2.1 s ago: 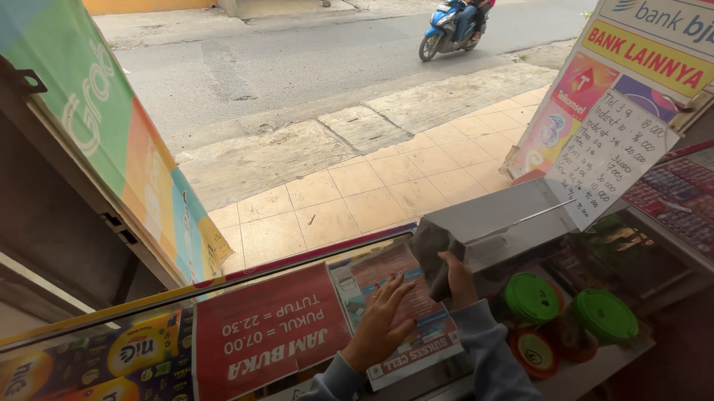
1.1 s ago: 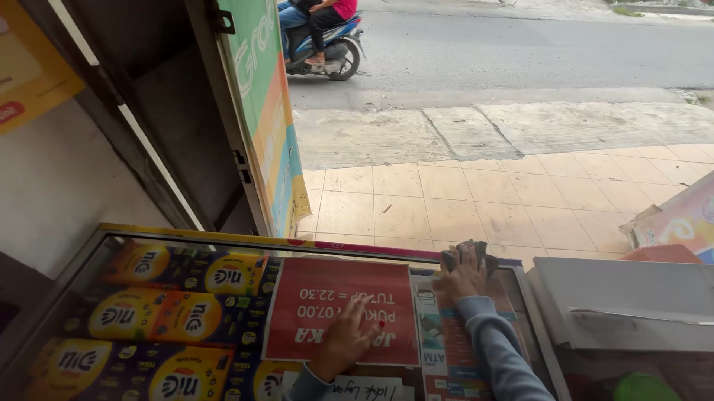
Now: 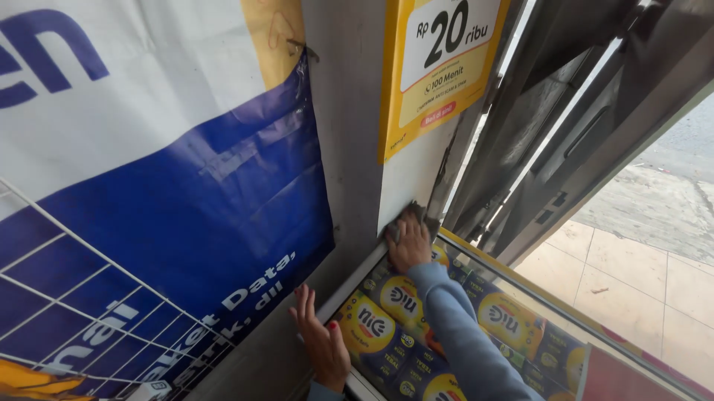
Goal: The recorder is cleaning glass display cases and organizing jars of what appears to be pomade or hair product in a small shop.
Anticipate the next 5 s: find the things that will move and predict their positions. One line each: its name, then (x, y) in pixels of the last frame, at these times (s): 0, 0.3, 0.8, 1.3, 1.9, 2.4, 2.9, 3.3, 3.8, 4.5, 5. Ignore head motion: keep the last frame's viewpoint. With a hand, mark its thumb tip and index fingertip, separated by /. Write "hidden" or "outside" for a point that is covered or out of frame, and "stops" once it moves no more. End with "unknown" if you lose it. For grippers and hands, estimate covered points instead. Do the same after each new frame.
dark grey cleaning cloth: (411, 225) (329, 297) (368, 330) (606, 389) outside (530, 283) (402, 227) (343, 292) (397, 302) (425, 229) (433, 286)
left hand: (331, 321)/(310, 291) (314, 332)/(297, 299) (333, 323)/(330, 298) outside/(711, 394) outside (445, 296)/(437, 286) (332, 294)/(313, 270) (304, 303)/(295, 274) (342, 276)/(341, 260) (364, 280)/(350, 252) (398, 293)/(383, 263)
right hand: (389, 231)/(402, 215) (320, 333)/(316, 308) (372, 375)/(357, 363) (689, 397)/(647, 363) outside (502, 286)/(534, 267) (384, 238)/(399, 211) (337, 334)/(331, 290) (406, 318)/(390, 310) (414, 245)/(414, 220) (416, 306)/(415, 276)

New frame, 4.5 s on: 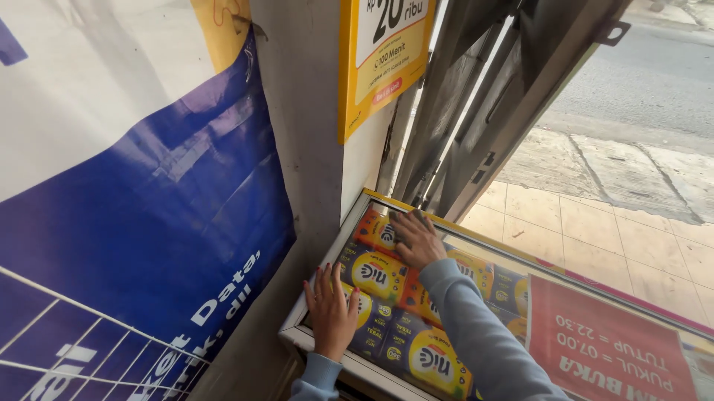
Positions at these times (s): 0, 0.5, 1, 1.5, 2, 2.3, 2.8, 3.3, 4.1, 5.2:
dark grey cleaning cloth: (406, 225) (430, 281) (432, 286) (442, 258) (416, 217) (539, 259) outside outside outside (450, 241)
left hand: (359, 291)/(338, 265) (398, 297)/(375, 269) (398, 297)/(376, 266) (412, 299)/(389, 265) (421, 297)/(392, 266) (542, 341)/(516, 298) outside/(641, 353) outside/(654, 366) outside/(661, 386) (472, 344)/(443, 313)
right hand: (399, 243)/(393, 218) (419, 304)/(410, 275) (436, 315)/(416, 286) (439, 280)/(420, 255) (408, 233)/(402, 210) (529, 277)/(523, 248) outside/(707, 298) outside outside (430, 250)/(434, 225)

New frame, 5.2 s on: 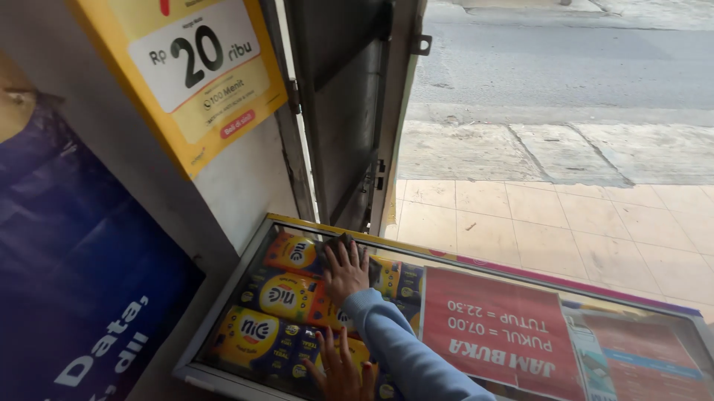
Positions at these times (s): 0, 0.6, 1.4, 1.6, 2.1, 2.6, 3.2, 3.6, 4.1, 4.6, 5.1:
dark grey cleaning cloth: (346, 256) (538, 311) (452, 319) (354, 294) (328, 311) (690, 375) (621, 395) (419, 354) (224, 342) (170, 381) (389, 364)
left hand: (367, 355)/(340, 329) (489, 385)/(467, 341) (450, 385)/(427, 345) (361, 375)/(357, 376) (344, 367)/(340, 347) outside outside/(529, 386) outside/(400, 359) outside outside (348, 379)/(325, 344)
right hand: (326, 268)/(330, 244) (520, 325)/(520, 296) (429, 334)/(442, 302) (334, 319)/(344, 287) (317, 344)/(309, 313) (669, 389)/(676, 359) outside/(609, 391) (402, 385)/(410, 352) (208, 374)/(214, 341) (174, 386)/(177, 362) (397, 348)/(391, 337)

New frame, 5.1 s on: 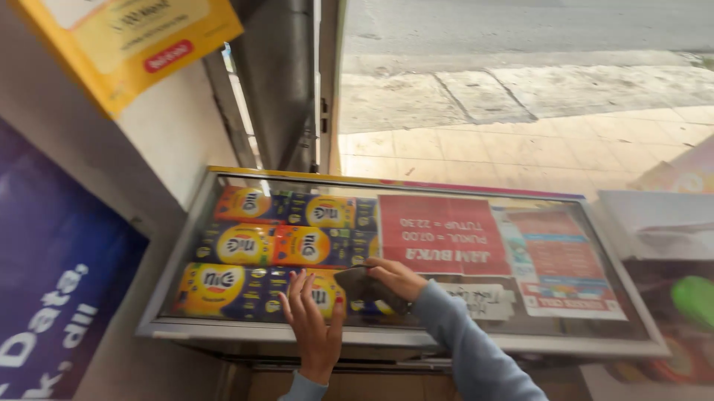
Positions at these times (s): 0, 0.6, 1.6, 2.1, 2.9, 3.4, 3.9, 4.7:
dark grey cleaning cloth: (366, 286) (402, 324) (258, 223) (239, 205) (176, 339) (208, 399) (187, 347) (232, 351)
left hand: (336, 298)/(308, 274) (376, 299)/(353, 279) (174, 384)/(152, 376) (191, 390)/(179, 378) outside outside/(109, 395) (160, 378)/(126, 376) (154, 371)/(115, 371)
right hand: (372, 271)/(364, 264) (395, 328)/(391, 314) (254, 206)/(256, 198) (241, 216)/(234, 199) (177, 357)/(144, 355) outside (194, 364)/(175, 348) (247, 348)/(230, 353)

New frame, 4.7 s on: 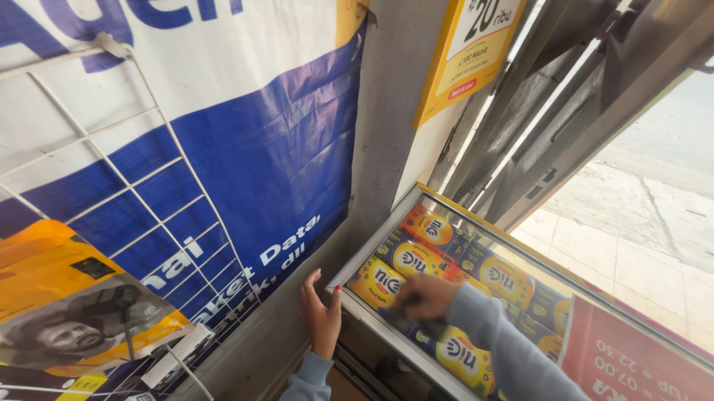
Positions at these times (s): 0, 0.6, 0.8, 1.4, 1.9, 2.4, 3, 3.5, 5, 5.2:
dark grey cleaning cloth: (398, 309) (452, 352) (389, 287) (446, 341) outside (597, 391) (401, 265) (418, 244) (550, 250) (474, 218)
left hand: (338, 286)/(319, 270) (335, 284)/(323, 265) (336, 284)/(327, 266) (390, 311)/(376, 291) (502, 372)/(499, 361) (534, 394)/(528, 379) (401, 298)/(395, 279) (394, 304)/(372, 283) (497, 283)/(496, 282) (489, 272)/(483, 248)
right hand: (411, 314)/(395, 309) (463, 361)/(447, 359) (390, 300)/(378, 284) (447, 356)/(419, 335) outside (595, 385)/(578, 356) (404, 282)/(396, 260) (418, 258)/(409, 244) (545, 245)/(543, 240) (458, 227)/(464, 214)

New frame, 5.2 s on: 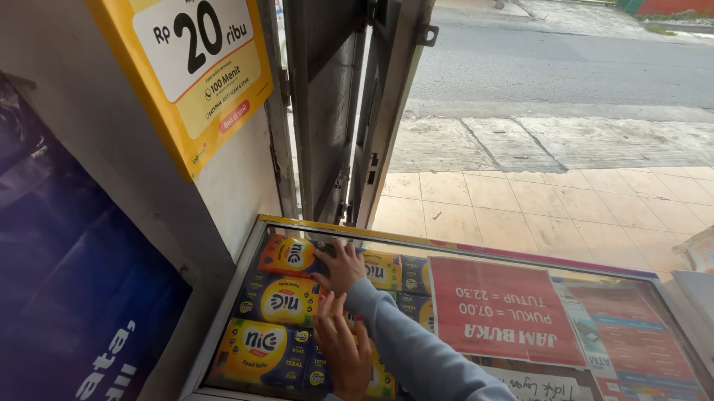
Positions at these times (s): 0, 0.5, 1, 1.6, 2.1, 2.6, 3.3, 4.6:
dark grey cleaning cloth: (331, 252) (498, 256) (472, 251) (395, 278) (603, 304) (405, 303) (624, 347) (701, 380)
left hand: (356, 318)/(342, 295) (353, 310)/(329, 292) (385, 312)/(363, 290) (372, 330)/(353, 307) (413, 348)/(388, 321) (381, 357)/(373, 323) (419, 369)/(410, 333) (561, 391)/(523, 339)
right hand: (319, 269)/(321, 251) (488, 262)/(485, 249) (461, 259)/(458, 253) (390, 289)/(384, 273) (590, 305)/(588, 294) (395, 315)/(390, 297) (604, 344)/(606, 331) (690, 386)/(681, 367)

